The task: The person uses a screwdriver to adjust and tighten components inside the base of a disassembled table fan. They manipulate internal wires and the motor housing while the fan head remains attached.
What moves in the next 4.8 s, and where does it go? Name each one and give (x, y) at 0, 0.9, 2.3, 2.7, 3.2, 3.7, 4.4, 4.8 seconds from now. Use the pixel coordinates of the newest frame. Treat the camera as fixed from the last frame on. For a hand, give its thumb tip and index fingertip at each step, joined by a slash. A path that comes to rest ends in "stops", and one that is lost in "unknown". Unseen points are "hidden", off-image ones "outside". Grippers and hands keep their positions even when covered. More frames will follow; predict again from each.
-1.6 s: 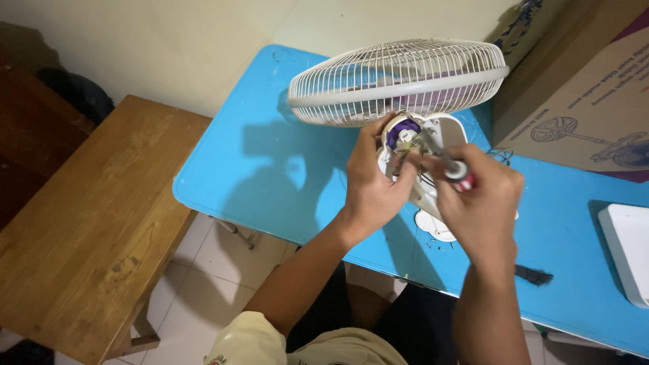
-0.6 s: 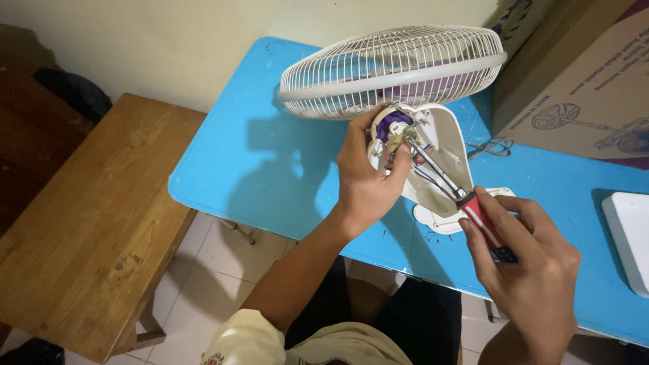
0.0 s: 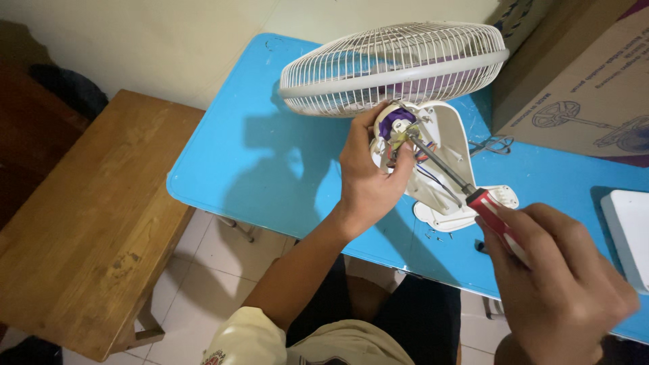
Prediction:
right hand: (483, 228)/(505, 203) (499, 250)/(537, 223) (495, 258)/(547, 229) (491, 260)/(545, 226) (516, 247)/(544, 229) (499, 258)/(526, 233) (502, 253)/(552, 224) (487, 257)/(541, 224)

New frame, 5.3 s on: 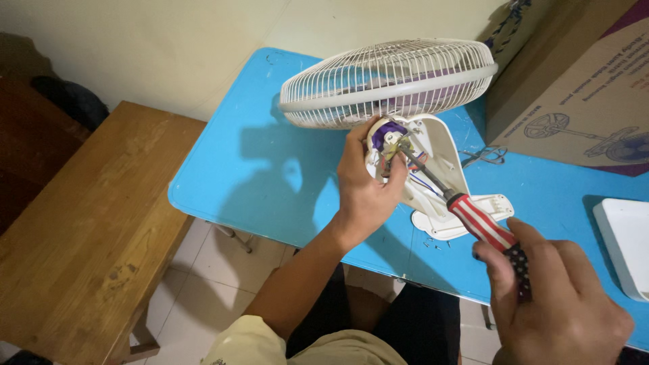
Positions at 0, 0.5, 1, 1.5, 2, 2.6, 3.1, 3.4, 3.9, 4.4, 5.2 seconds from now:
white table fan: (392, 107) (396, 105) (402, 102) (407, 104) (411, 105) (412, 110) (411, 115) (403, 117) (405, 113) (400, 102) (414, 109)
screwdriver with stars-and-stripes handle: (458, 203) (457, 201) (457, 201) (463, 198) (471, 198) (481, 200) (484, 215) (474, 224) (520, 224) (459, 267) (395, 243)
left hand: (401, 153)/(378, 118) (400, 152)/(380, 117) (403, 151)/(383, 119) (402, 154)/(382, 122) (403, 154)/(383, 120) (406, 152)/(388, 121) (410, 160)/(389, 131) (406, 167)/(381, 140) (405, 169)/(376, 138) (403, 170)/(364, 128) (407, 184)/(384, 129)
right hand: (485, 262)/(517, 230) (480, 259)/(503, 228) (477, 257)/(497, 236) (477, 250)/(510, 214) (484, 251)/(513, 216) (493, 247)/(522, 211) (497, 264)/(522, 233) (483, 267)/(521, 232) (521, 258)/(527, 233) (434, 259)/(436, 256) (400, 242)/(392, 233)

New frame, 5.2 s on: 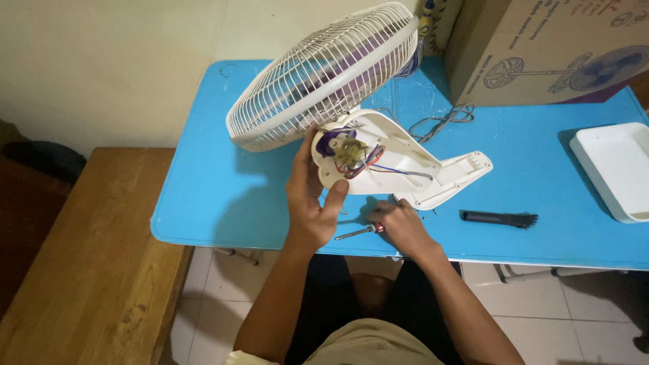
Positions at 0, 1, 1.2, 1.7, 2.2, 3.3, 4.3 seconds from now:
screwdriver with stars-and-stripes handle: (376, 228) (453, 215) (436, 191) (409, 183) (408, 220) (396, 224) (398, 213)
small metal screw: hidden (403, 206) (385, 187) (366, 185) (361, 184) (355, 184) hidden
left hand: (346, 178)/(313, 128) (361, 186)/(351, 171) (370, 192)/(364, 173) (362, 185)/(361, 181) (358, 182)/(358, 180) (353, 187)/(354, 181) (343, 165)/(330, 145)
right hand: (381, 226)/(371, 219) (409, 211)/(408, 208) (392, 191)/(390, 190) (368, 190)/(364, 183) (410, 226)/(406, 212) (386, 231)/(366, 186) (390, 213)/(369, 161)

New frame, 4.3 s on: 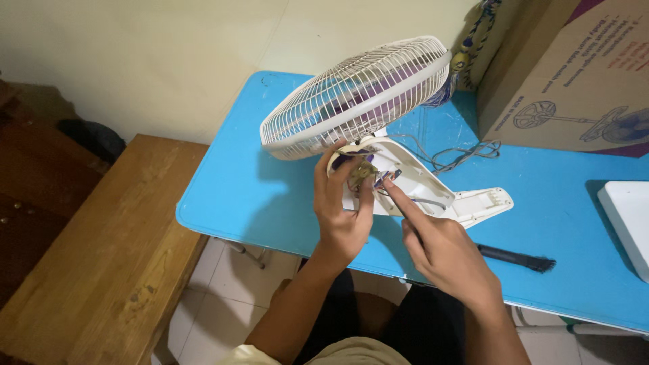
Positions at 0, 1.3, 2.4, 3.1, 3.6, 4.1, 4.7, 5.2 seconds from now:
white table fan: (364, 122) (360, 122) (378, 121) (393, 119) (395, 120) (380, 124) (361, 125) (343, 125)
screwdriver with stars-and-stripes handle: (415, 231) hidden hidden (441, 245) (443, 244) (429, 227) (412, 207) (414, 200)
left hand: (368, 178)/(359, 157) (365, 171)/(365, 156) (363, 169)/(362, 154) (361, 167)/(361, 153) (367, 166)/(365, 155) (365, 169)/(360, 157) (363, 172)/(362, 160) (355, 171)/(353, 159)
right hand: (407, 230)/(393, 178) (405, 225)/(386, 170) (407, 221)/(385, 169) (405, 213)/(383, 163) (407, 214)/(385, 162) (409, 223)/(383, 163) (415, 223)/(420, 191) (421, 211)/(425, 204)

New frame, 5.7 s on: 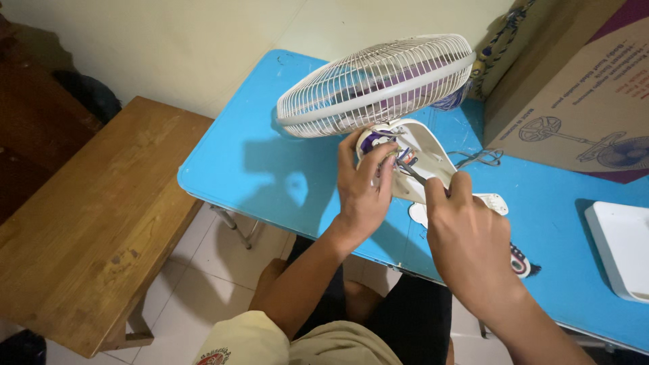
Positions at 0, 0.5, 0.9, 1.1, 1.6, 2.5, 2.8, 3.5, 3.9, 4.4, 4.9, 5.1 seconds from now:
left hand: (391, 159)/(393, 144) (392, 158)/(394, 143) (393, 158)/(394, 143) (392, 159)/(396, 144) (393, 160)/(398, 143) (393, 159)/(386, 145) (393, 159)/(386, 143) (395, 164)/(396, 143) (394, 167)/(396, 146) (396, 164)/(400, 143) (396, 164)/(403, 146) (403, 168)/(408, 153)
right hand: (446, 212)/(445, 203) (439, 215)/(442, 209) (442, 220)/(436, 203) (439, 217)/(438, 208) (436, 206)/(438, 208) (438, 208)/(433, 188) (437, 207)/(434, 199) (431, 212)/(428, 182) (432, 206)/(431, 184) (431, 207)/(435, 190) (440, 212)/(439, 201) (440, 195)/(441, 186)

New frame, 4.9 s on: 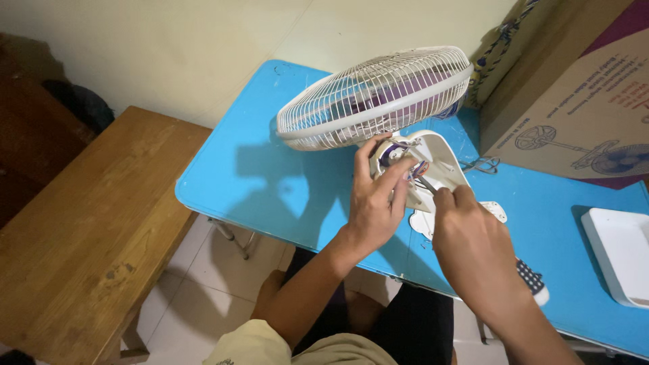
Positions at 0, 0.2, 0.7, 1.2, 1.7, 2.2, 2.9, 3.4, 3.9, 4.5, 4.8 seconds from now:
screwdriver with stars-and-stripes handle: (450, 207) (450, 196) (427, 213) (418, 216) (450, 224) (453, 237) (448, 233) (453, 232) (446, 236) (449, 236) (451, 233)
left hand: (404, 174)/(412, 156) (412, 179)/(417, 164) (416, 181)/(406, 176) (413, 176)/(405, 174) (403, 179)/(413, 162) (400, 174)/(404, 156) stops
right hand: (448, 222)/(447, 211) (451, 206)/(451, 197) (407, 205)/(417, 177) (409, 232)/(428, 203) (448, 245)/(463, 229) (464, 263)/(479, 248) (458, 265)/(473, 244) (469, 288)/(494, 265) (462, 288)/(490, 270) (461, 281)/(498, 269) (467, 274)/(501, 266)

